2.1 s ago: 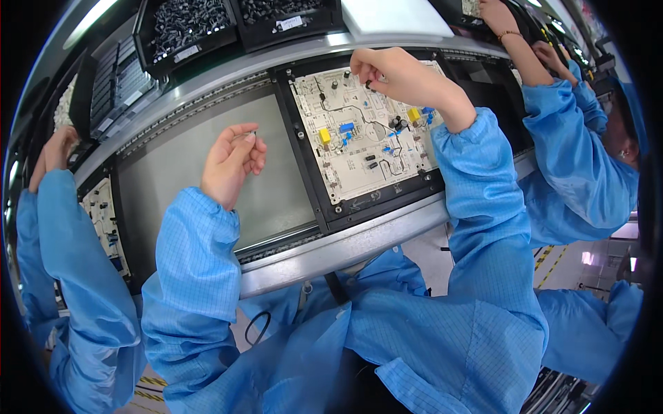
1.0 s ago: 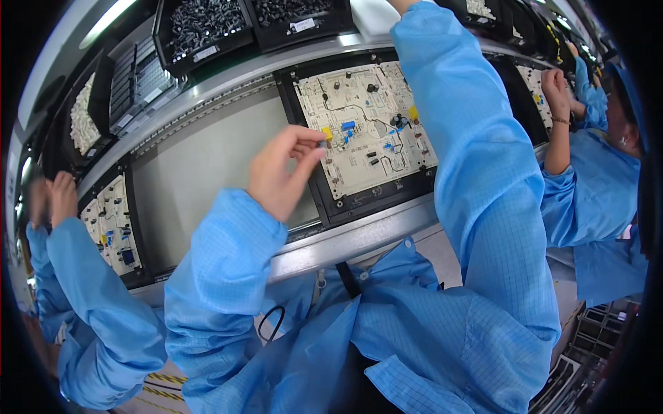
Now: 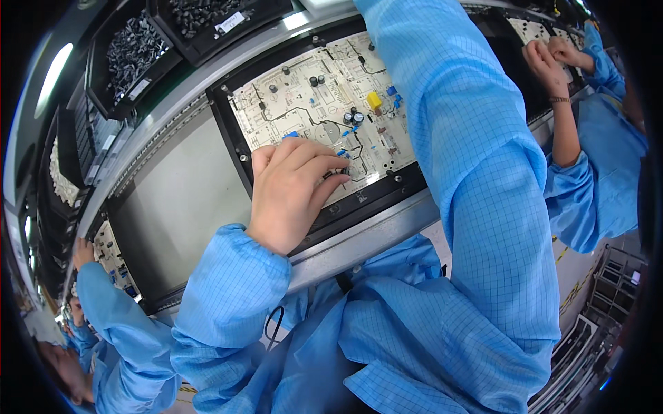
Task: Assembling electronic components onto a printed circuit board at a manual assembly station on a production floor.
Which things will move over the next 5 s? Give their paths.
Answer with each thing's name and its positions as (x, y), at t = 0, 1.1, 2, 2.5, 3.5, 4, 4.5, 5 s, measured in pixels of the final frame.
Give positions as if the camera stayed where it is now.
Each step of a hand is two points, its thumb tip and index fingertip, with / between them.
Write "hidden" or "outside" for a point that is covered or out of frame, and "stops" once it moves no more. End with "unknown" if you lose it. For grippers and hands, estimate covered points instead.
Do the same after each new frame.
small black IC chip: (344, 171) hidden (330, 186) stops
blue and black transformer: hidden hidden (245, 155) (268, 202) (291, 234) (283, 233) (262, 244) (262, 244)
flat black rectifier: hidden hidden hidden (92, 165) (189, 201) (186, 204) (180, 191) (178, 196)
left hand: (339, 182)/(338, 168) (329, 192)/(325, 172) (92, 122)/(82, 131) (108, 146)/(100, 140) (200, 172)/(201, 158) (200, 168)/(203, 158) (199, 162)/(194, 152) (203, 168)/(202, 162)
right hand: outside outside (301, 144)/(259, 96) (314, 169)/(285, 153) (332, 206)/(308, 195) (323, 208)/(299, 197) (300, 208)/(272, 186) (132, 26)/(146, 10)

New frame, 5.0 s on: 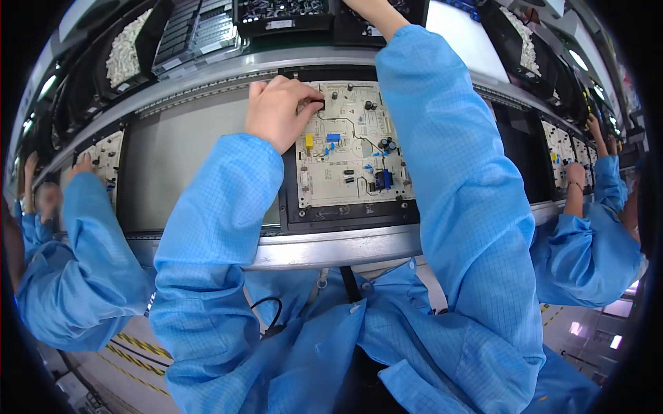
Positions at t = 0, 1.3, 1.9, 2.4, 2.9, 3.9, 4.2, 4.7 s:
flat black rectifier: (319, 103) (308, 94) stops
black cylindrical capacitor: hidden hidden (428, 103) (416, 101) (410, 100) (407, 103) (399, 104) (386, 105)
small black IC chip: hidden hidden hidden outside (338, 67) (387, 174) (387, 176) (402, 184)
left hand: (315, 107)/(315, 103) (297, 18)/(293, 8) (284, 9)/(274, 5) outside (359, 68)/(357, 62) (400, 173)/(414, 162) (400, 176)/(416, 164) (417, 184)/(430, 172)
right hand: outside outside (438, 105)/(437, 98) (428, 100)/(427, 95) (424, 104)/(423, 97) (420, 104)/(418, 96) (420, 93)/(420, 85) (477, 22)/(483, 23)

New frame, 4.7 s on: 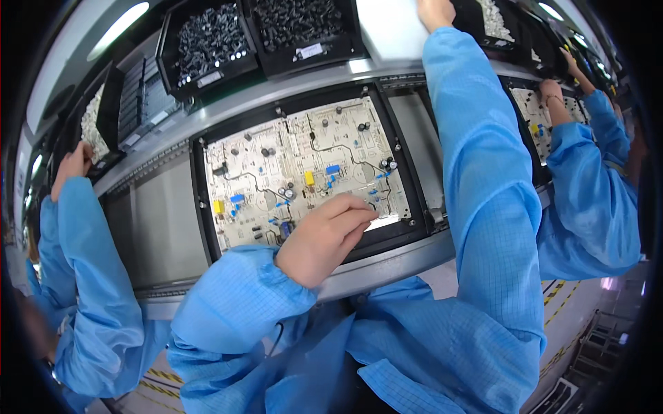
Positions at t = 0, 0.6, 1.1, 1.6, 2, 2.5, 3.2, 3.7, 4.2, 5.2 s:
small black IC chip: (373, 211) (365, 209) (358, 209) (358, 208) (350, 214) (339, 221) stops
blue and black transformer: hidden hidden hidden hidden hidden (376, 205) (336, 231) (340, 229) (339, 234) (333, 232)
left hand: (366, 228)/(378, 215) (363, 215)/(371, 200) (356, 213)/(363, 202) (353, 211)/(364, 201) (358, 221)/(364, 210) (293, 137)/(286, 112) (238, 55)/(224, 50) (238, 28)/(218, 25) (224, 32)/(210, 32) (251, 157)/(257, 145)
right hand: outside outside outside outside outside (375, 193)/(366, 160) (367, 216)/(344, 201) (368, 218)/(349, 203) (365, 227)/(347, 209) (361, 222)/(344, 205)

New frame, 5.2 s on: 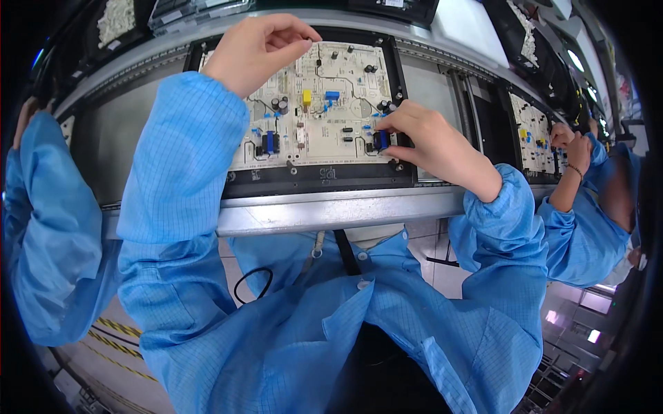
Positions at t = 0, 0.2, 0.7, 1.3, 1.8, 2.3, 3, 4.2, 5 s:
blue and black transformer: (382, 140) (372, 148) (364, 151) (354, 152) (368, 141) (385, 131) stops
flat black rectifier: (312, 40) (314, 50) (308, 51) (299, 52) (298, 52) (307, 71) (259, 2) hidden hidden
left hand: (306, 47)/(313, 41) (306, 57)/(312, 48) (307, 54)/(310, 47) (299, 56)/(301, 49) (290, 57)/(297, 48) (300, 80)/(306, 71) (254, 9)/outside outside outside
right hand: (393, 151)/(382, 127) (391, 153)/(378, 128) (384, 153)/(376, 130) (373, 153)/(370, 131) (370, 145)/(368, 124) outside outside outside outside

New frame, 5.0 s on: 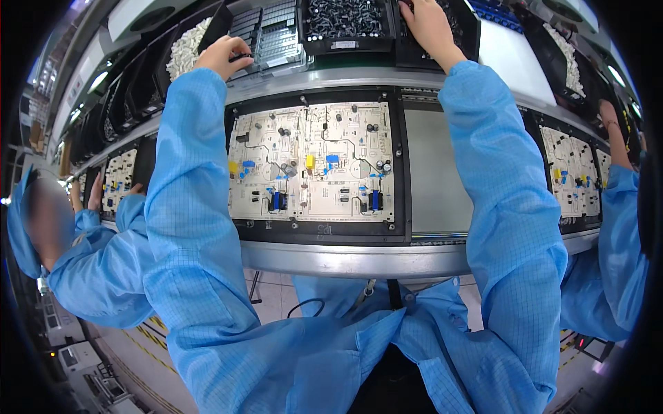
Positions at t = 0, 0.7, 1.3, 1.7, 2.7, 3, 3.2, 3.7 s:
flat black rectifier: (243, 57) (278, 86) (317, 122) (317, 125) (303, 129) (303, 132) hidden hidden
black cylindrical capacitor: hidden hidden hidden hidden hidden hidden (374, 36) (463, 140)
left hand: (247, 62)/(242, 54) (251, 49)/(236, 44) (314, 126)/(315, 117) (315, 129)/(315, 119) (302, 134)/(304, 124) (305, 140)/(306, 126) (310, 104)/(309, 94) (337, 27)/(338, 28)
right hand: (406, 5)/outside (344, 29)/(349, 25) (340, 33)/(342, 31) (341, 34)/(344, 33) (341, 28)/(344, 29) (351, 18)/(359, 19) (382, 39)/(390, 37) (470, 140)/(466, 140)

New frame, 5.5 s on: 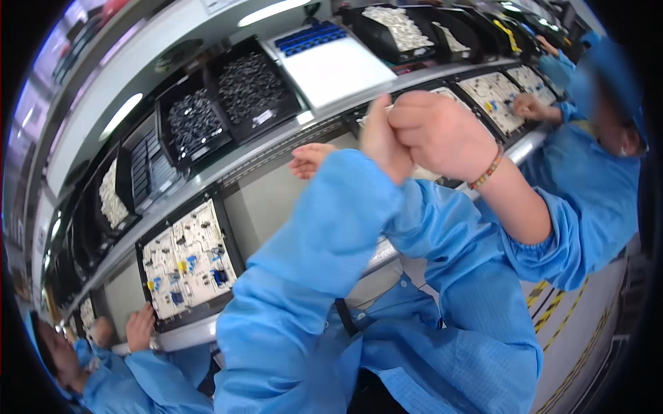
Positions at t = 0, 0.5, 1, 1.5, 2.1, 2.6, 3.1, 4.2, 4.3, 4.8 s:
black cylindrical capacitor: hidden hidden hidden hidden (305, 208) (270, 223) (194, 230) hidden hidden (381, 256)
small black IC chip: hidden hidden hidden hidden hidden hidden hidden (250, 201) (251, 198) (265, 195)
left hand: (360, 96)/(396, 94) (295, 154)/(300, 141) (99, 299)/(101, 302) (113, 306)/(111, 308) (188, 142)/(186, 134) (206, 136)/(200, 135) (296, 235)/(302, 224) (250, 213)/(245, 202) (251, 214)/(245, 203) (257, 197)/(257, 193)
right hand: (416, 148)/(407, 143) (296, 201)/(290, 202) (285, 168)/(281, 170) (282, 166)/(278, 169) (303, 215)/(305, 204) (268, 229)/(269, 216) (188, 239)/(196, 236) (227, 331)/(217, 323) (243, 317)/(232, 309) (388, 254)/(387, 252)

